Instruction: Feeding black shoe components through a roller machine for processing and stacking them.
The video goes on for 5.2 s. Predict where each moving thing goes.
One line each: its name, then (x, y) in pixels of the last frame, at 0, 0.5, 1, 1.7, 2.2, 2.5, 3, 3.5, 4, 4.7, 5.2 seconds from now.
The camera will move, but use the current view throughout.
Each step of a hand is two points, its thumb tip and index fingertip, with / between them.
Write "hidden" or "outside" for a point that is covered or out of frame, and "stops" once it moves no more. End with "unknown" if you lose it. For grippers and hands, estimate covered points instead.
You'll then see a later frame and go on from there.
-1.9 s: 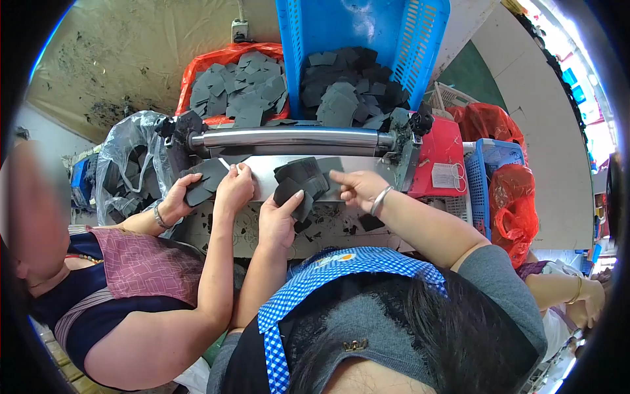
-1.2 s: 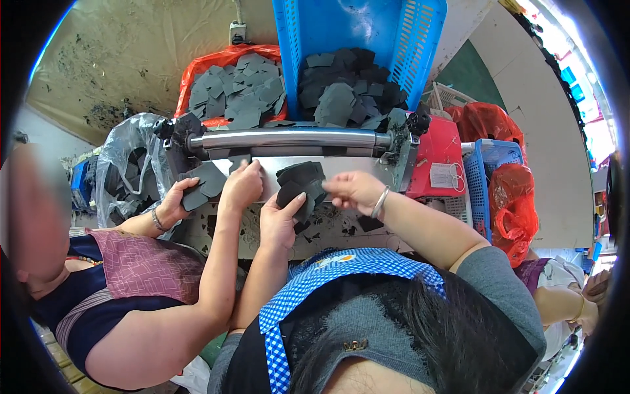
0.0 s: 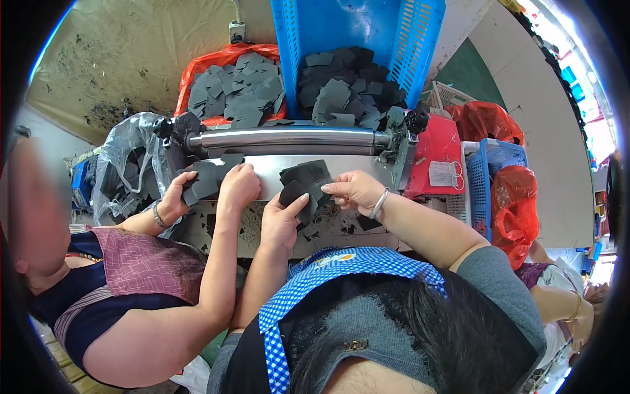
stack of black shoe pieces: (306, 185) (303, 186) (297, 187) (299, 187) (302, 187) (294, 187) (298, 198) hidden hidden hidden hidden
left hand: (306, 196)/(305, 187) (304, 196)/(303, 187) (299, 194)/(298, 187) (298, 193)/(297, 185) (297, 191)/(295, 185) (293, 189)/(293, 186) (300, 196)/(301, 196) (281, 226)/(260, 222) (296, 236)/(279, 210) (294, 243)/(276, 219) (290, 238)/(264, 210)
right hand: (326, 187)/(330, 191) (322, 190)/(330, 195) (327, 177)/(329, 185) (337, 163)/(338, 172) (330, 172)/(329, 181) (339, 165)/(337, 173) (326, 174)/(327, 186) (343, 156)/(339, 163) (361, 87)/(362, 55) (361, 63)/(363, 39) (369, 80)/(369, 63)

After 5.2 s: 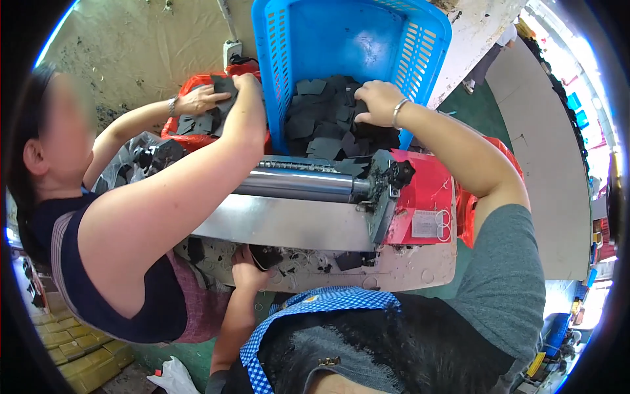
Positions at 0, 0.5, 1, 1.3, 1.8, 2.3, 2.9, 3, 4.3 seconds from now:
bundle of black shoe pieces: (265, 257) (280, 301) (307, 324) (311, 303) (305, 311) (287, 261) (284, 267) (283, 265) (274, 237)
left hand: (269, 271)/(246, 242) (287, 317)/(274, 286) (275, 314)/(270, 323) (274, 290)/(273, 303) (290, 322)/(278, 331) (265, 271)/(257, 270) (272, 274)/(266, 270) (272, 277)/(266, 270) (273, 250)/(276, 235)
right hand: (360, 118)/(363, 99) (297, 322)/(275, 266) (333, 313)/(312, 303) (322, 299)/(316, 285) (309, 291)/(302, 298) (290, 263)/(298, 258) (287, 280)/(298, 258) (286, 281)/(296, 258) (307, 241)/(308, 243)

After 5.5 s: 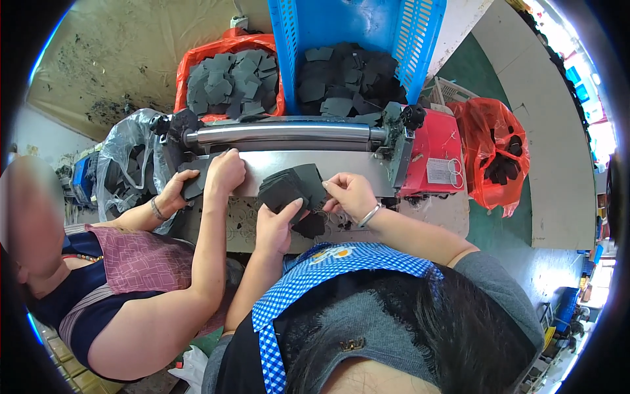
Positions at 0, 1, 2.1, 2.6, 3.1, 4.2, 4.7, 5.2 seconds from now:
right hand: (326, 185)/(326, 189) (334, 158)/(333, 166) (329, 168)/(329, 176) (317, 187)/(319, 189) (323, 174)/(324, 179) (318, 184)/(323, 186) (322, 177)/(328, 183) (320, 177)/(326, 182)

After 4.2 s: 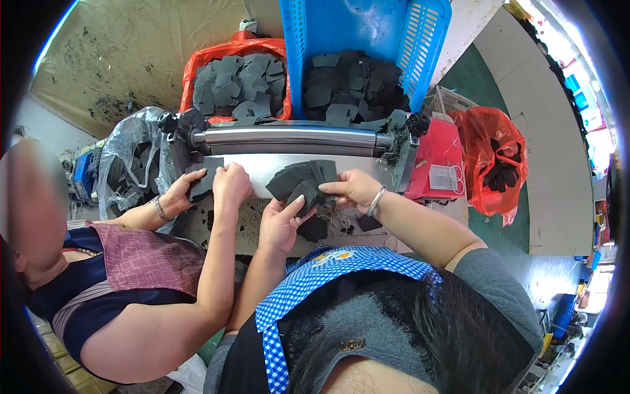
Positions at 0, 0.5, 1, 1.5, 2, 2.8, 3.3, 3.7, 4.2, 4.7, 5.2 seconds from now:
right hand: (325, 187)/(330, 189) (329, 180)/(334, 186) (327, 180)/(333, 186) (334, 169)/(341, 176) (330, 172)/(332, 178) (335, 174)/(337, 180) (332, 176)/(336, 183) (329, 178)/(336, 184) (339, 171)/(343, 176) (336, 180)/(337, 184) (337, 172)/(338, 181)

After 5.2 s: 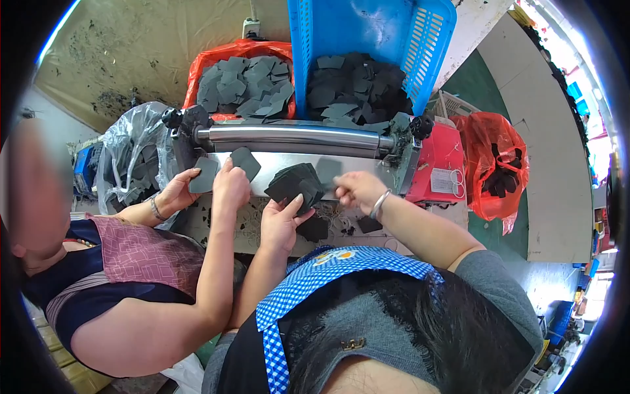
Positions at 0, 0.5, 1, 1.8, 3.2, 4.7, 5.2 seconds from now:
right hand: (339, 173)/(339, 183) (333, 178)/(336, 183) (327, 192)/(331, 194) (351, 165)/(345, 173) (328, 186)/(327, 187) (341, 164)/(340, 169) (337, 175)/(338, 181)

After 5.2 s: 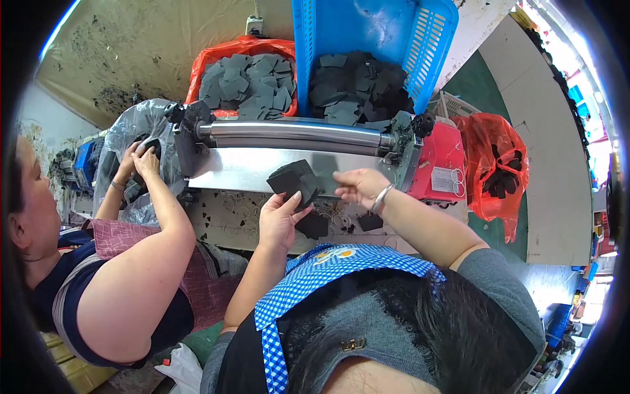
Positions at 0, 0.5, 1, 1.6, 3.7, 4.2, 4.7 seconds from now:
bundle of black shoe pieces: (293, 182) (292, 183) (299, 186) (295, 184) (297, 183) (311, 198) hidden
left hand: (299, 194)/(298, 187) (296, 193)/(295, 187) (301, 195)/(301, 190) (298, 193)/(299, 187) (294, 192)/(292, 191) (302, 201)/(301, 203) (309, 227)/(294, 219)
right hand: (339, 171)/(339, 178) (341, 166)/(340, 172) (327, 185)/(332, 190) (342, 165)/(342, 171) (340, 163)/(336, 173) (318, 194)/(320, 202) (344, 169)/(342, 176)

